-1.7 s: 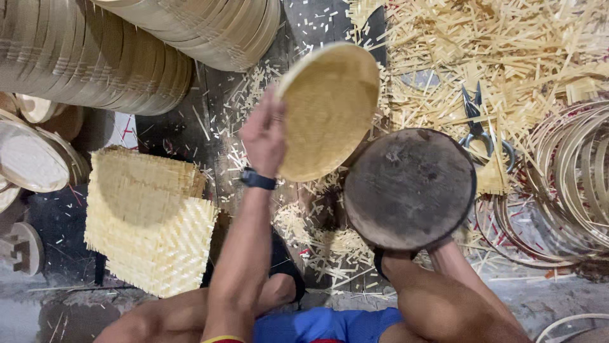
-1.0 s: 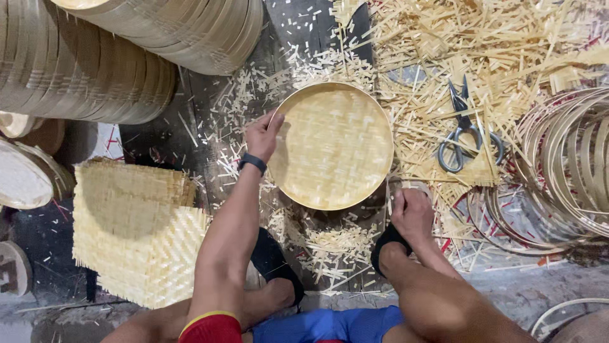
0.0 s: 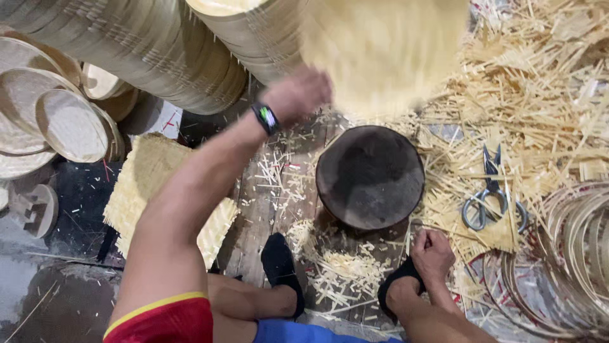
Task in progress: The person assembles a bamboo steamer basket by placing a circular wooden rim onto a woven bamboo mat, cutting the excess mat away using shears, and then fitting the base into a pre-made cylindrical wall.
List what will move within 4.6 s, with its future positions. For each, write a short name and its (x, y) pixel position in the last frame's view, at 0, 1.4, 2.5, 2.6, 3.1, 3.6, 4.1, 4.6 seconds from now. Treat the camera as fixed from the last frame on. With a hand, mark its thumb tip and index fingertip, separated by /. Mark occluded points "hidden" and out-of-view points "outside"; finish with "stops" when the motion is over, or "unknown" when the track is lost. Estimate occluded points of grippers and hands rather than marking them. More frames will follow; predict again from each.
round woven bamboo tray: (383, 48) outside stops
square woven bamboo mat: (152, 181) (165, 187) (352, 158) (372, 173) (369, 184) (364, 178) (393, 178) (369, 181)
left hand: (312, 99)/(323, 88) (241, 201)/(209, 162) (342, 210)/(374, 193) (363, 233)/(392, 219) (317, 187)/(309, 180) (316, 188)/(309, 184) (344, 209)/(343, 211) (316, 188)/(307, 181)
right hand: (421, 231)/(423, 238) (426, 228)/(429, 237) (444, 207)/(430, 208) (443, 200)/(429, 202) (421, 202)/(430, 198) (356, 213)/(364, 185) (359, 215)/(366, 188) (426, 203)/(443, 184)

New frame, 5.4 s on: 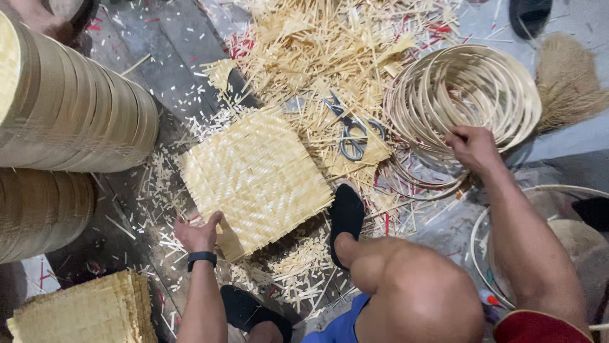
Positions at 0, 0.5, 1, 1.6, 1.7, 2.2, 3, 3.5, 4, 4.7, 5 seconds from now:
thin bamboo hoop: (468, 99) (453, 55) (209, 114) (239, 182) (249, 193) (230, 164) (231, 160) (254, 183) (253, 182) (261, 187) (262, 188)
left hand: (218, 215)/(176, 220) (202, 170)/(158, 156) (88, 192)/(122, 167) (102, 178)/(132, 194) (119, 171)/(138, 197) (123, 199)/(155, 201) (146, 197)/(163, 199) (210, 219)/(204, 215) (212, 217)/(206, 217) (219, 220)/(215, 219) (220, 223)/(215, 224)
right hand: (452, 136)/(452, 133) (420, 142)/(408, 135) (316, 51)/(292, 0) (296, 95)/(274, 76) (292, 110)/(274, 96) (305, 96)/(285, 106) (292, 128)/(291, 117) (294, 161)/(293, 147) (296, 160)/(299, 153) (305, 162)/(307, 155) (305, 165)/(307, 160)

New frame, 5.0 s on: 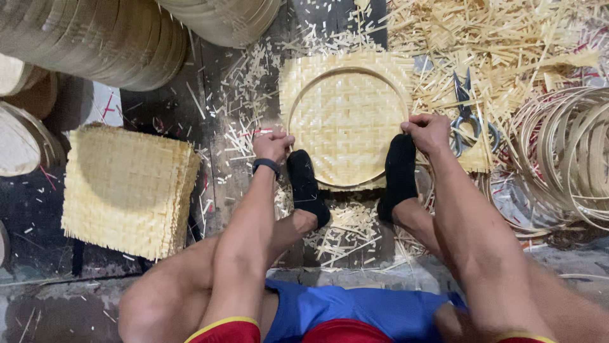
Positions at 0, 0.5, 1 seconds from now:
left hand: (292, 138)/(287, 137) (337, 81)/(332, 69) (339, 76)/(338, 75)
right hand: (405, 126)/(409, 122) (325, 184)/(323, 149) (330, 187)/(324, 158)

